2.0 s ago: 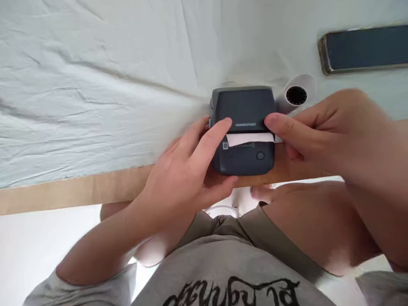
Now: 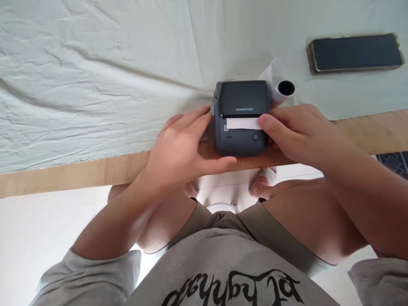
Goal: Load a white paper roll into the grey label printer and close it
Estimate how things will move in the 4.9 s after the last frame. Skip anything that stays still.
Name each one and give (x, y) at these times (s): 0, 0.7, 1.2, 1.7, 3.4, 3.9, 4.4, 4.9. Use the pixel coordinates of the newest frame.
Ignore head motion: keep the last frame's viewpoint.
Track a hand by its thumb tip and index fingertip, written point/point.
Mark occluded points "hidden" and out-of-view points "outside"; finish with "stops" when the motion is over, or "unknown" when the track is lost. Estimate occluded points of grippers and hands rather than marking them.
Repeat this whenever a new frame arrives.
white paper roll with narrow core: hidden hidden hidden hidden hidden (330, 73) (309, 70) (317, 65)
left hand: (231, 156)/(224, 122) (230, 113)/(211, 113) (205, 95)/(190, 133) (204, 101)/(187, 138) (190, 161)/(191, 174) (199, 150)/(206, 167) (198, 153)/(195, 165) (187, 158)/(194, 168)
right hand: (247, 117)/(275, 141) (248, 120)/(283, 138) (249, 120)/(281, 139) (252, 121)/(293, 132) unknown

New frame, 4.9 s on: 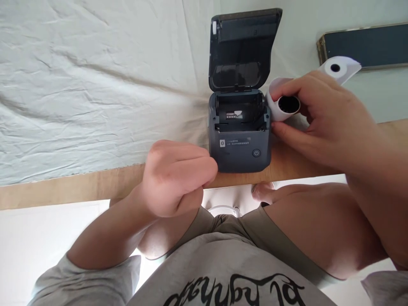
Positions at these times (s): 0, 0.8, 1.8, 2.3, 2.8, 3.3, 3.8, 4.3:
white paper roll with wide black core: (284, 106) (282, 103) (293, 102) (284, 105) (315, 86) (315, 86) (261, 108) (241, 109)
left hand: (181, 175)/(185, 193) (180, 176)/(184, 193) (234, 176)/(239, 131) (236, 172)/(225, 143) (233, 171)/(231, 138) (238, 170)/(234, 138) (237, 170)/(234, 136) (240, 176)/(221, 117)
right hand: (273, 128)/(260, 106) (273, 123)/(262, 91) (271, 121)/(269, 86) (269, 122)/(262, 89) (285, 108)/(288, 59) (287, 111)/(300, 46) (259, 119)/(251, 104) (248, 106)/(244, 110)

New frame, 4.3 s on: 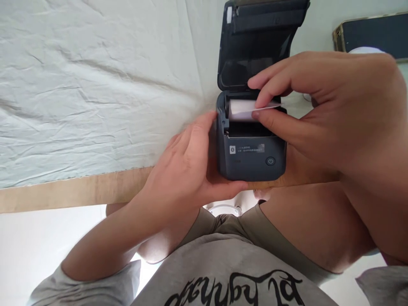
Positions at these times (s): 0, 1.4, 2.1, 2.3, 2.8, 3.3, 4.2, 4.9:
grey label printer: (251, 136) (247, 132) (248, 131) (248, 132) (244, 128) (247, 128) (248, 131) (250, 131)
white paper roll with wide black core: (250, 110) (250, 132) hidden hidden hidden hidden hidden (252, 126)
left hand: (246, 181)/(227, 117) (237, 151)/(225, 106) (244, 168)/(240, 124) (243, 168)/(237, 125) (239, 176)/(234, 109) (236, 177)/(221, 118) (244, 176)/(229, 117) (230, 160)/(220, 112)
right hand: (258, 106)/(253, 110) (314, 104)/(319, 46) (265, 118)/(257, 94) (266, 120)/(255, 97) (279, 111)/(258, 88) (283, 135)/(266, 83) (287, 137)/(268, 89) (301, 57)/(280, 64)

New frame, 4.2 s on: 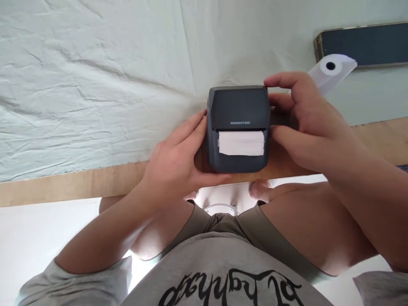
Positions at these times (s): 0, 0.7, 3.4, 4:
white paper roll with narrow core: (327, 73) hidden (253, 101) (235, 94)
left hand: (232, 170)/(218, 114) (218, 154)/(210, 110) (215, 154)/(211, 101) (219, 154)/(220, 102)
right hand: (272, 134)/(254, 89) (273, 61)/(260, 66) (248, 102)/(225, 88) (235, 94)/(244, 97)

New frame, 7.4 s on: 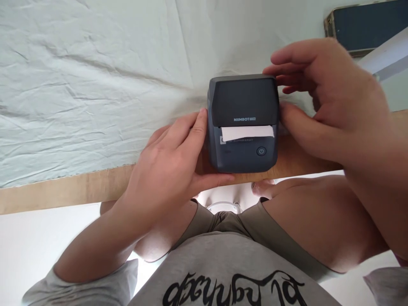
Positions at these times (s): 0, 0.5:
left hand: (237, 176)/(216, 113) (248, 173)/(218, 124)
right hand: (280, 111)/(262, 62) (266, 117)/(263, 63)

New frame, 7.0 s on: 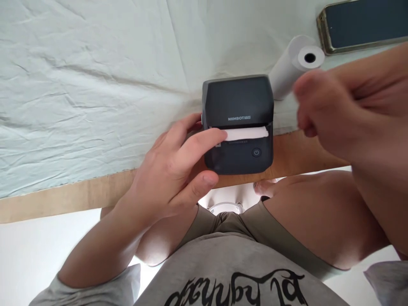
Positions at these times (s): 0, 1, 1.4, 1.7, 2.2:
left hand: (219, 183)/(231, 134) (227, 162)/(221, 107) (236, 182)/(217, 113) (241, 181)/(216, 116) (243, 179)/(216, 121)
right hand: (295, 63)/(322, 126) (240, 111)/(285, 130) (246, 109)/(290, 131) (263, 109)/(276, 135) (267, 118)/(273, 131)

